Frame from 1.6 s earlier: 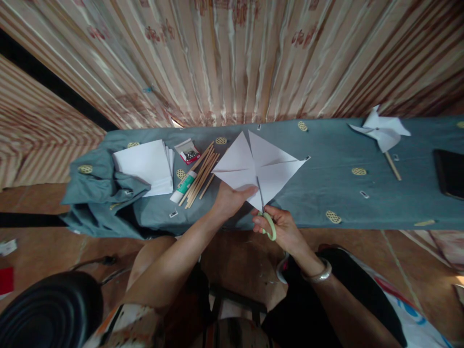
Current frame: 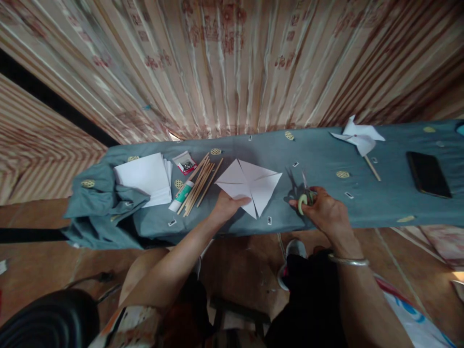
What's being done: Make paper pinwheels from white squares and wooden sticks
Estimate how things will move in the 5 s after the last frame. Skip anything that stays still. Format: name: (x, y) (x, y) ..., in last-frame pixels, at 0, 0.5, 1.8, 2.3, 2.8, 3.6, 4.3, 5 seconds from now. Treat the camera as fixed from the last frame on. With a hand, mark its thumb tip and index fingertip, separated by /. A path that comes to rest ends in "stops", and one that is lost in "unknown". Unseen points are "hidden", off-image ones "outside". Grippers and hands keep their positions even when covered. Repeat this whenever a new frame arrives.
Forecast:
green and white glue stick: (182, 195) (182, 195) (177, 190) (229, 214) (266, 185) (265, 183) (257, 177) (251, 179)
white glue stick cap: (174, 206) (174, 206) hidden (219, 228) (212, 195) (215, 183) stops
left hand: (250, 199)/(244, 189) (229, 193)/(221, 170) (179, 196)/(179, 188) (231, 213)/(237, 219) (222, 198)/(220, 194) (243, 202)/(248, 192) (254, 219)/(256, 199) (254, 218)/(255, 201)
right hand: (293, 199)/(310, 190) (303, 186)/(304, 182) (250, 200)/(247, 191) (234, 208)/(229, 204) (274, 179)/(269, 180) (275, 175)/(268, 180) (250, 182)/(257, 179) (245, 184)/(252, 181)

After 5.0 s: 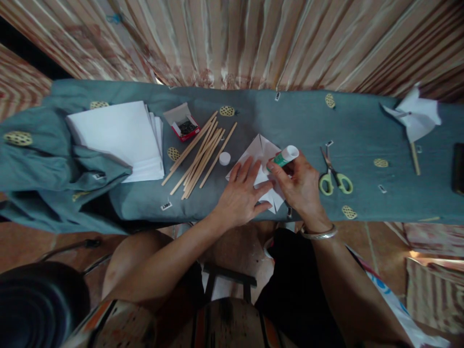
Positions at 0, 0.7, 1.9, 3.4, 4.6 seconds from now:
green and white glue stick: (283, 158) (280, 164) (287, 160) (281, 162) (327, 156)
right hand: (268, 163)/(275, 159) (266, 172)/(269, 167) (274, 168)/(278, 161) (267, 170)/(270, 166) (324, 152)/(315, 150)

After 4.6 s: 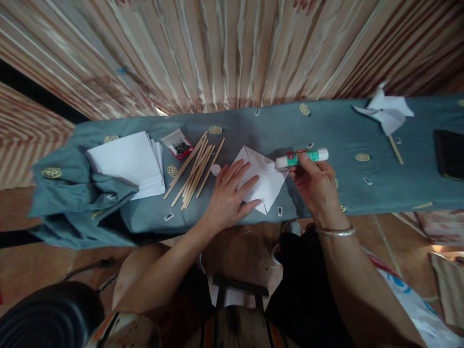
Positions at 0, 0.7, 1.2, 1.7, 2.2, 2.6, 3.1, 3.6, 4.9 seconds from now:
green and white glue stick: (302, 159) (276, 173) (264, 177) (262, 179) (258, 183) (257, 183) (232, 166) (223, 166) (223, 167)
white glue stick cap: (215, 169) (233, 177) (239, 179) (240, 180) (242, 183) (241, 184) (217, 171) hidden (214, 176)
left hand: (258, 201)/(256, 178) (235, 181)/(232, 170) (242, 186)/(239, 174) (243, 188)/(239, 176) (245, 190)/(240, 180) (247, 191)/(242, 180) (228, 173)/(225, 165) (224, 178)/(221, 167) (251, 199)/(258, 189)
right hand: (299, 155)/(293, 155) (285, 165)/(278, 166) (274, 171)/(272, 171) (271, 173)/(269, 174) (269, 178)/(266, 177) (266, 177)/(263, 178) (265, 176)/(264, 168) (277, 184)/(273, 182) (263, 188)/(262, 189)

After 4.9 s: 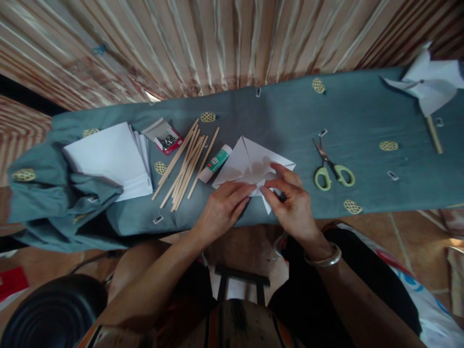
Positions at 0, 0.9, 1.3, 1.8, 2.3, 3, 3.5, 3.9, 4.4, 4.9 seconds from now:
white paper square with diagonal cuts: (252, 171) (251, 168) (252, 169) (250, 167) (251, 167) (262, 179) (268, 186) (269, 189) (269, 186) (266, 183)
left hand: (248, 200)/(257, 189) (248, 197)/(254, 190) (247, 196)/(254, 190) (247, 196)/(254, 191) (248, 197)/(252, 192) (247, 197)/(253, 192) (273, 224)/(271, 210) (272, 224)/(270, 214) (266, 218)/(269, 213) (263, 213)/(268, 201)
right hand: (262, 188)/(261, 188) (263, 187)/(259, 186) (264, 189)/(255, 181) (263, 191)/(248, 177) (264, 187)/(249, 176) (287, 167)/(285, 157) (293, 187)/(293, 181) (291, 196)/(292, 190) (297, 208)/(279, 200) (277, 201)/(275, 203)

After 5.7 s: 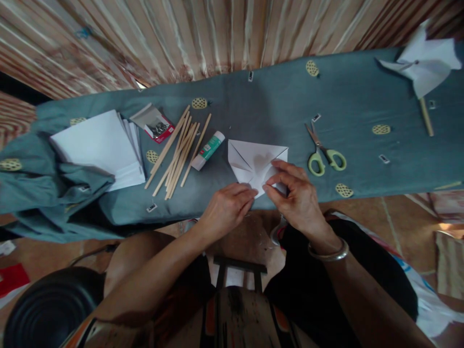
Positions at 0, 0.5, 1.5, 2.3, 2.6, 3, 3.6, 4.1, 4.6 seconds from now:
white paper square with diagonal cuts: (256, 168) (256, 168) (253, 166) (253, 168) (257, 171) (266, 175) (264, 171) (265, 172) (261, 169)
left hand: (254, 199)/(259, 195) (252, 198)/(259, 195) (255, 201)/(256, 197) (254, 202)/(255, 198) (253, 203)/(255, 199) (247, 196)/(251, 193) (265, 210)/(264, 200) (259, 202)/(259, 199) (257, 200)/(257, 199)
right hand: (266, 185)/(267, 186) (267, 185)/(263, 185) (261, 191)/(248, 175) (271, 184)/(254, 167) (270, 157)/(268, 141) (284, 155)/(282, 151) (291, 174)/(291, 167) (292, 177)/(289, 168) (283, 185)/(276, 181)

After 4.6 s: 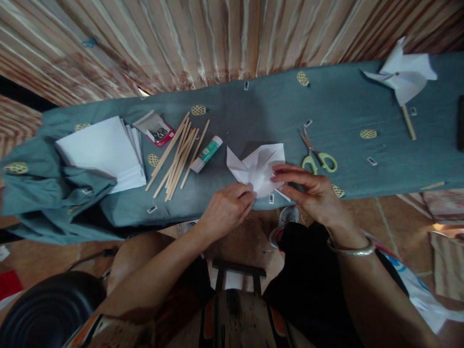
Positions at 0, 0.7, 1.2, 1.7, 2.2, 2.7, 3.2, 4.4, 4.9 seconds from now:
left hand: (253, 201)/(254, 200) (255, 205)/(262, 198) (256, 204)/(262, 198) (256, 204)/(262, 197) (256, 204)/(262, 198) (256, 204)/(261, 199) (256, 204)/(259, 200) (235, 170)/(239, 170) (245, 163)/(250, 163)
right hand: (278, 186)/(271, 182) (265, 182)/(264, 184) (262, 182)/(262, 181) (260, 180)/(260, 179) (262, 182)/(253, 178) (261, 182)/(248, 174) (260, 186)/(248, 176) (259, 181)/(248, 178) (265, 179)/(253, 174)

